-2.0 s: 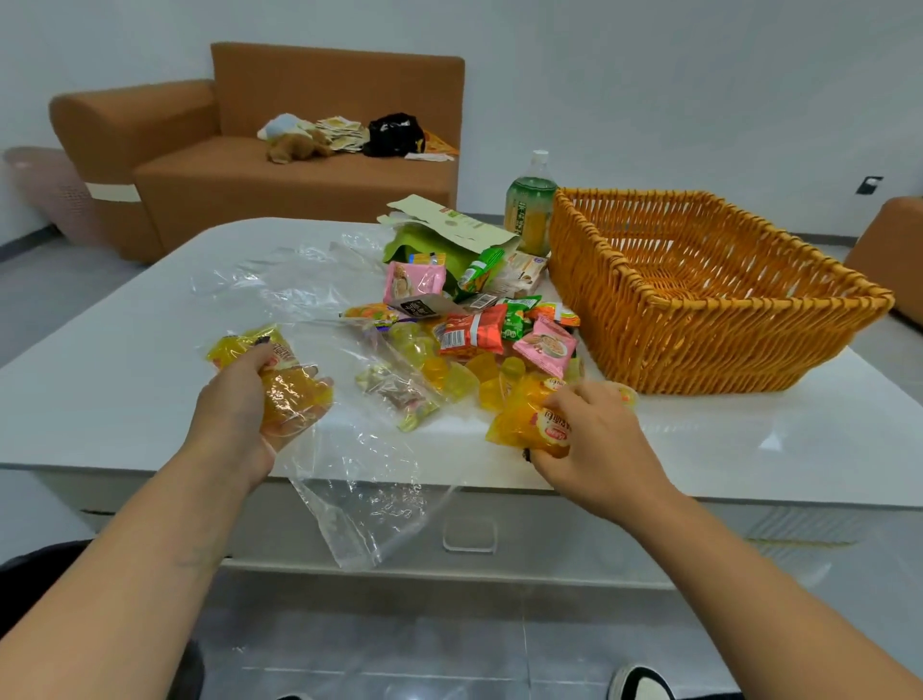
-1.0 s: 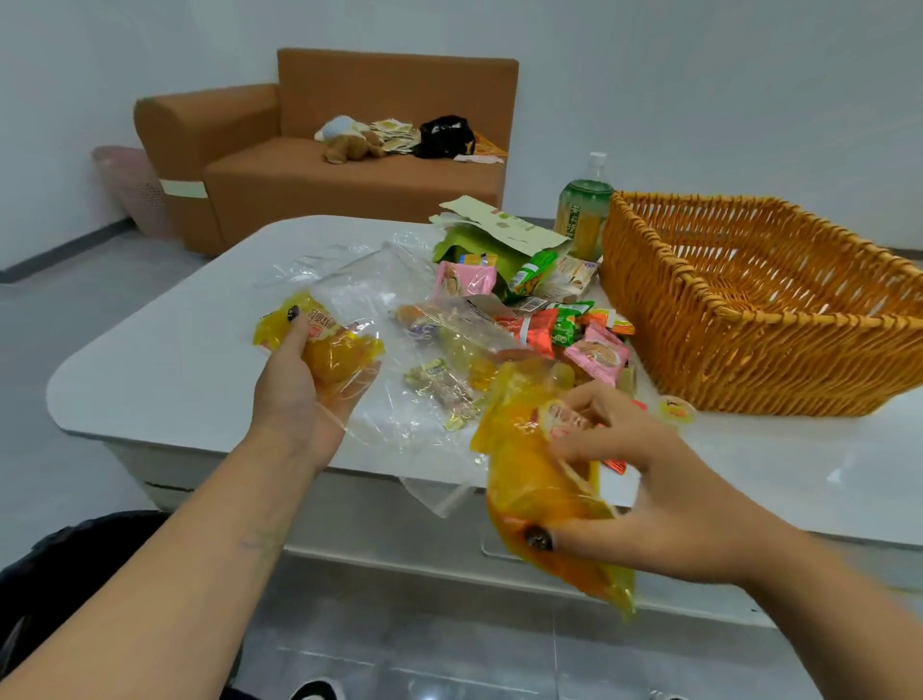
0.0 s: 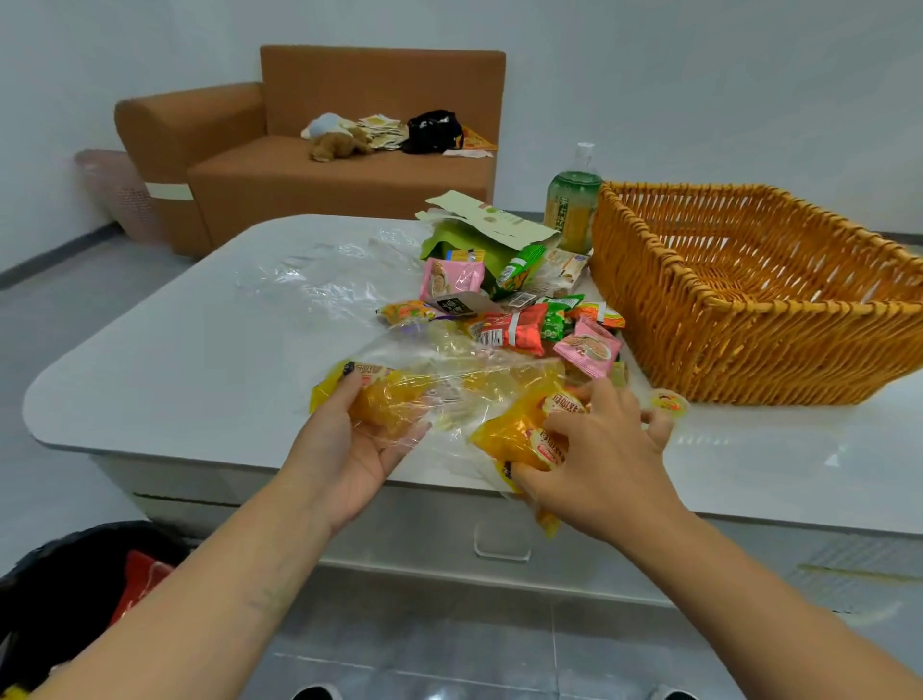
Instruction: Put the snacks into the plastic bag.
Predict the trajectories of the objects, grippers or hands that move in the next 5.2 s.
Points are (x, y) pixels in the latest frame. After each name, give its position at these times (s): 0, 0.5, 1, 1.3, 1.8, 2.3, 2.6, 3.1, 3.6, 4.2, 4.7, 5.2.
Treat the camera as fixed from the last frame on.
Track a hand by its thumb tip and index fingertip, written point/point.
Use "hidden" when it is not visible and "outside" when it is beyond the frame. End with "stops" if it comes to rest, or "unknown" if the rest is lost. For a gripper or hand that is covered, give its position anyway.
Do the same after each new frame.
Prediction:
clear plastic bag: (433, 397) (448, 430) (463, 437) (461, 437) (479, 442) (476, 430) (487, 430) (471, 435) (487, 439) (451, 443) (399, 424) (375, 403)
yellow wrapped bread: (372, 398) (384, 419) (416, 451) (408, 444) (449, 457) (435, 477) (458, 476) (462, 487) (443, 482) (423, 469) (385, 451) (359, 436)
yellow wrapped bread: (522, 430) (531, 454) (520, 434) (519, 441) (532, 417) (530, 381) (543, 387) (535, 392) (553, 411) (512, 416) (508, 401) (503, 410)
yellow wrapped bread: (537, 488) (544, 521) (529, 481) (527, 475) (540, 460) (549, 433) (555, 428) (557, 433) (567, 469) (516, 458) (530, 425) (509, 441)
left hand: (368, 366)/(398, 371) (395, 394)/(409, 402) (434, 438)/(441, 441) (394, 411)/(394, 418) (415, 453)/(413, 449) (422, 469)/(431, 400) (437, 481)/(445, 402) (449, 488)/(469, 398) (446, 416)/(450, 370) (423, 443)/(409, 412) (376, 422)/(370, 390) (346, 414)/(347, 373)
right hand: (510, 455)/(539, 445) (511, 497)/(528, 469) (499, 459)/(519, 428) (515, 488)/(513, 414) (518, 464)/(526, 421) (531, 439)/(530, 391) (540, 437)/(546, 391) (531, 438)/(539, 397) (560, 486)/(560, 452) (514, 479)/(504, 413) (523, 437)/(518, 392) (504, 448)/(501, 409)

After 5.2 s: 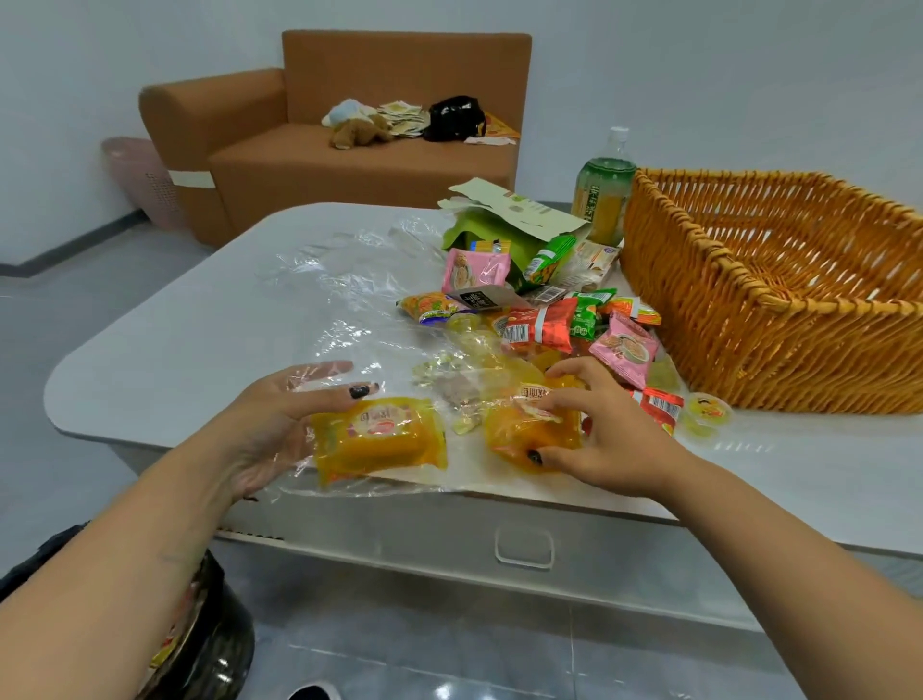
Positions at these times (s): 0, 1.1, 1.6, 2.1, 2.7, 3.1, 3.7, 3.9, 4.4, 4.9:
clear plastic bag: (397, 401) (492, 415) (535, 412) (559, 459) (562, 455) (576, 441) (574, 465) (561, 471) (455, 421) (400, 452)
yellow wrapped bread: (379, 436) (439, 460) (473, 460) (482, 493) (469, 499) (481, 500) (481, 527) (472, 537) (368, 490) (311, 514)
yellow wrapped bread: (531, 411) (523, 375) (502, 380) (504, 417) (487, 410) (494, 403) (488, 434) (479, 451) (368, 411) (323, 436)
yellow wrapped bread: (537, 445) hidden hidden hidden hidden hidden hidden hidden (555, 399) (558, 391)
left hand: (367, 415)/(367, 368) (420, 414)/(425, 344) (452, 376)/(446, 348) (483, 405)/(485, 369) (478, 388)/(495, 386) (487, 375)/(505, 380) (498, 395)/(505, 377) (491, 409)/(495, 380) (362, 376)/(386, 361) (317, 410)/(349, 386)
right hand: (531, 452)/(528, 410) (532, 400)/(543, 358) (550, 440)/(552, 348) (485, 533)/(472, 467) (513, 435)/(496, 409) (524, 477)/(524, 499) (509, 447)/(509, 428) (495, 467)/(476, 440) (609, 381)/(591, 359) (567, 417)/(574, 352)

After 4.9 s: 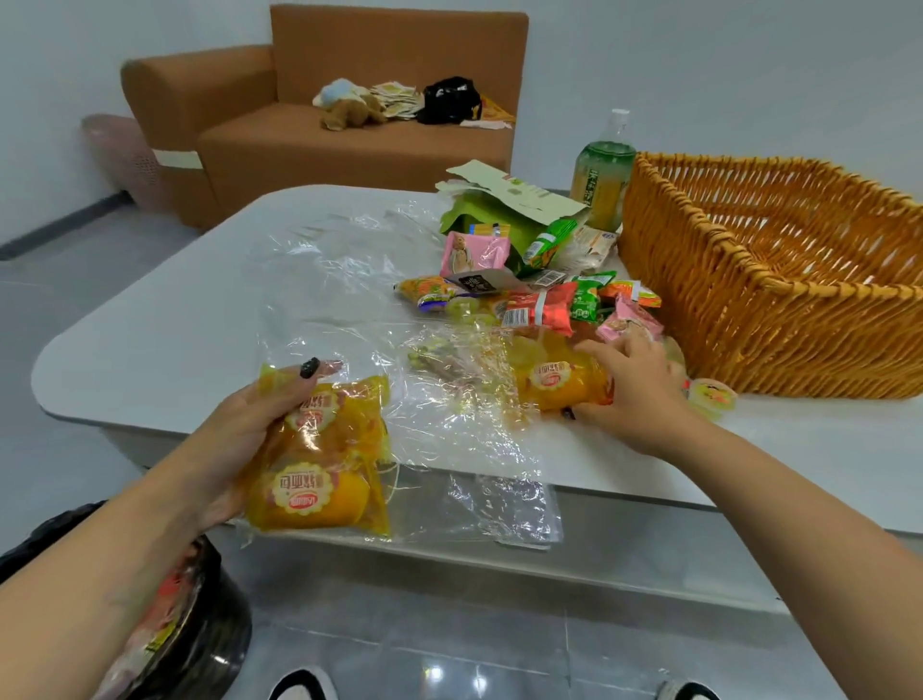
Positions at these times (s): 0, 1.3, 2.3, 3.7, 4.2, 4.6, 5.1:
clear plastic bag: (404, 433) (500, 388) (534, 423) (565, 421) (560, 422) (564, 426) (573, 431)
yellow wrapped bread: (314, 495) (432, 467) (457, 505) (492, 515) (473, 505) (481, 509) (498, 515)
yellow wrapped bread: (326, 417) (429, 385) (474, 414) (494, 431) (474, 443) (481, 442) (498, 439)
yellow wrapped bread: (558, 375) (541, 339) (552, 338) (528, 345) (514, 366) (498, 360) (499, 358)
left hand: (321, 390)/(350, 368) (427, 354)/(438, 337) (496, 399)/(484, 344) (491, 359)/(482, 327) (488, 339)/(484, 304) (516, 343)/(498, 291) (525, 369)/(520, 336)
right hand: (568, 401)/(575, 336) (577, 367)/(589, 311) (585, 352)/(585, 315) (559, 380)/(529, 380) (484, 406)/(510, 403) (527, 382)/(510, 351) (543, 393)/(523, 364)

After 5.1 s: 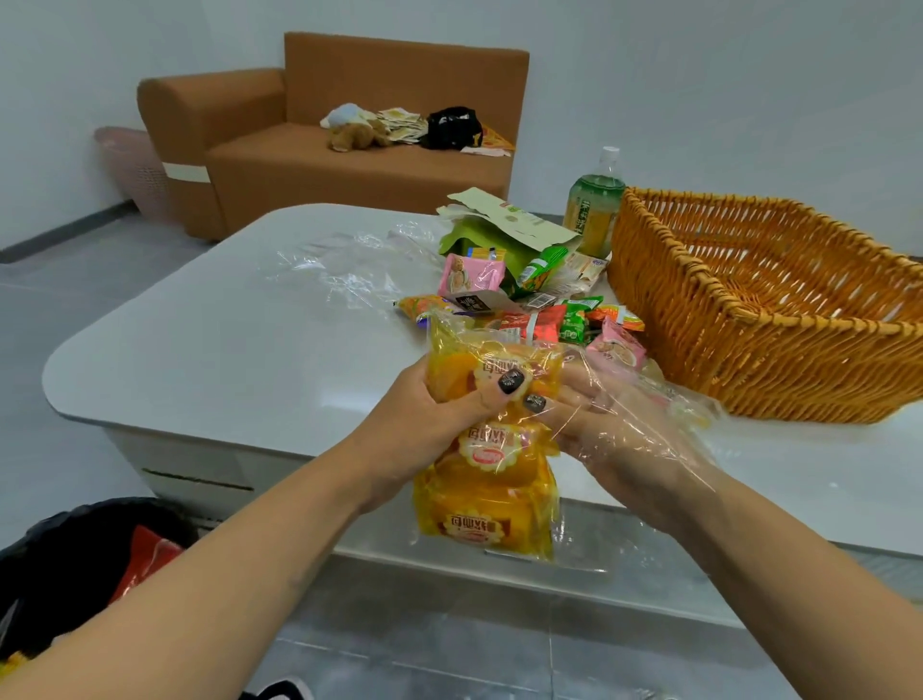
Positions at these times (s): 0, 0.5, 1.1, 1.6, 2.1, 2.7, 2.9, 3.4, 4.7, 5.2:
clear plastic bag: (555, 440) (550, 435) (541, 438) (503, 473) (362, 370) (351, 306) (363, 298) (378, 283) (362, 250) (370, 245)
yellow wrapped bread: (485, 515) (469, 510) (465, 506) (412, 519) (316, 425) (335, 367) (351, 349) (374, 327) (356, 304) (369, 295)
yellow wrapped bread: (487, 446) (474, 432) (467, 430) (425, 444) (295, 367) (290, 320) (308, 306) (332, 287) (315, 270) (325, 260)
yellow wrapped bread: (490, 372) (478, 364) (474, 365) (434, 385) (276, 321) (266, 283) (282, 273) (302, 259) (279, 246) (287, 239)
red snack packet: (529, 325) (529, 325) (529, 325) (529, 325) (529, 325) (477, 323) (462, 319) stops
small green snack packet: (541, 267) (541, 267) (541, 267) (541, 267) (541, 267) (541, 267) (541, 267) (537, 261) (512, 289) (437, 292)
left hand: (513, 383)/(510, 353) (482, 367)/(485, 363) (497, 436)/(468, 366) (446, 433)/(425, 395) (309, 352)/(304, 341) (310, 300)/(291, 301) (328, 284)/(307, 290) (352, 265)/(329, 276) (329, 247)/(306, 263) (340, 239)/(315, 258)
right hand: (529, 405)/(512, 378) (509, 440)/(493, 438) (507, 448)/(491, 432) (453, 484)/(441, 460) (608, 346)/(600, 333) (490, 353)/(489, 322) (494, 353)/(488, 312) (509, 292)/(521, 267) (534, 305)/(531, 280) (471, 323)/(460, 316)

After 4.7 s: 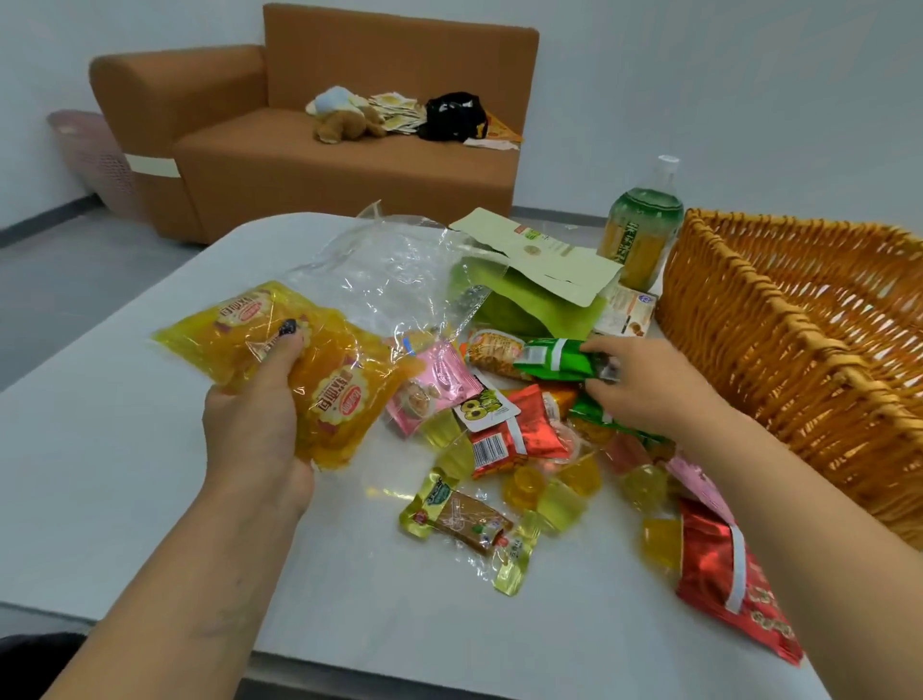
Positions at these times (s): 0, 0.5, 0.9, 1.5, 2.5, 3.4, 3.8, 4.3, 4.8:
clear plastic bag: (353, 318) (365, 313) (394, 325) (406, 326) (371, 485) (579, 690) outside outside (385, 490)
yellow wrapped bread: (346, 395) (364, 385) (396, 397) (402, 397) (326, 614) outside outside outside (315, 649)
yellow wrapped bread: (286, 351) (299, 340) (339, 361) (352, 353) (255, 511) outside outside outside (264, 557)
yellow wrapped bread: (231, 320) (241, 313) (283, 334) (305, 319) (194, 425) (448, 565) (489, 584) (413, 600) (197, 499)
yellow wrapped bread: hidden (576, 367) (576, 367) (586, 357) (756, 369) (850, 686) outside outside (355, 420)
small green snack packet: (557, 359) (460, 373) (453, 409) stops
green snack packet with white stripe: (606, 419) (606, 419) (600, 400) (651, 464) stops
left hand: (305, 323)/(274, 335) (320, 313)/(286, 331) (352, 331)/(333, 348) (369, 328)/(347, 340) (277, 495)/(233, 440) outside/(430, 560) outside/(492, 603) outside/(471, 626) (264, 543)/(310, 498)
right hand: (585, 379)/(578, 340) (502, 407)/(488, 397) (593, 386)/(591, 375) (602, 378)/(601, 365) (731, 396)/(751, 356) outside/(848, 624) outside/(730, 677) outside/(648, 681) (625, 366)/(612, 349)

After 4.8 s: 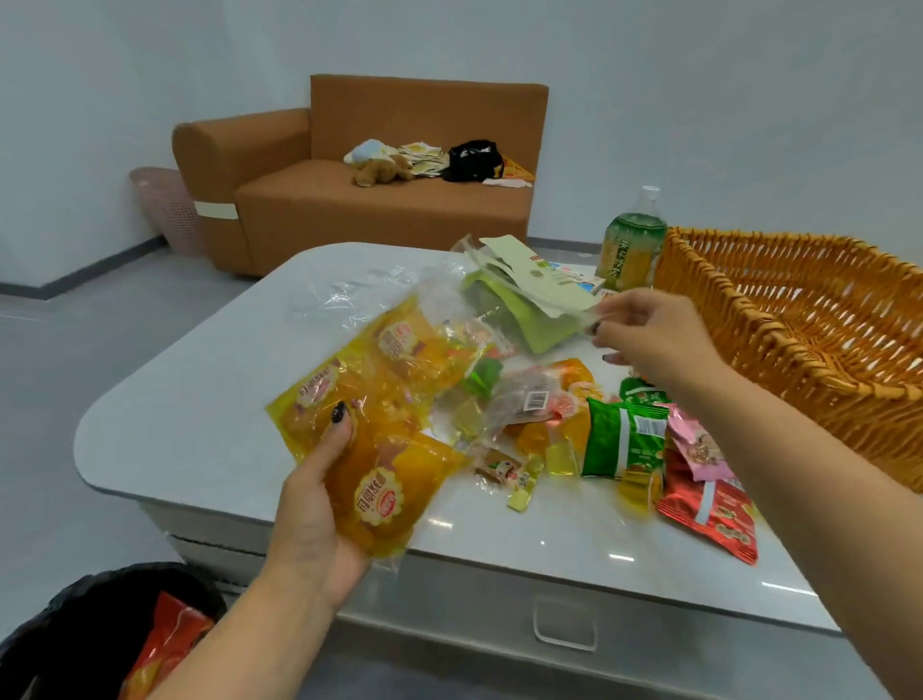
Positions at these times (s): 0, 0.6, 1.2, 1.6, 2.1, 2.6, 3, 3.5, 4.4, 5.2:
clear plastic bag: (433, 397) (414, 383) (399, 399) (414, 436) (490, 471) (493, 486) (498, 491) (519, 490) stops
yellow wrapped bread: (389, 492) (385, 462) (368, 491) (374, 530) (435, 561) (443, 570) (440, 576) (433, 577) (431, 577) (457, 583)
yellow wrapped bread: (358, 433) (344, 413) (326, 435) (348, 453) (419, 474) (422, 480) (424, 488) (429, 489) (427, 490) (439, 495)
yellow wrapped bread: (320, 393) (306, 379) (286, 395) (313, 405) (405, 405) (411, 417) (416, 420) (429, 413) (427, 413) (427, 429)
yellow wrapped bread: (415, 346) (401, 333) (398, 351) (433, 384) (526, 439) (519, 441) (530, 505) (540, 534) (537, 546) (565, 543)
yellow wrapped bread: (574, 378) (554, 352) (635, 434) (678, 385) (632, 437) (608, 428) (612, 463) (650, 477) (582, 465) (536, 438)
left hand: (361, 418)/(383, 404) (351, 394)/(363, 383) (341, 416)/(354, 395) (354, 453)/(372, 422) (440, 499)/(434, 428) (446, 518)/(450, 444) (444, 519)/(449, 448) (454, 522)/(452, 442) (451, 517)/(447, 433) (467, 529)/(458, 448)
right hand: (601, 330)/(589, 316) (559, 356)/(555, 337) (656, 408)/(589, 427) (664, 372)/(645, 375) (612, 429)/(621, 423) (615, 410)/(590, 409) (602, 455)/(556, 437) (603, 425)/(575, 434) (568, 474)/(535, 441) (554, 463)/(539, 411)

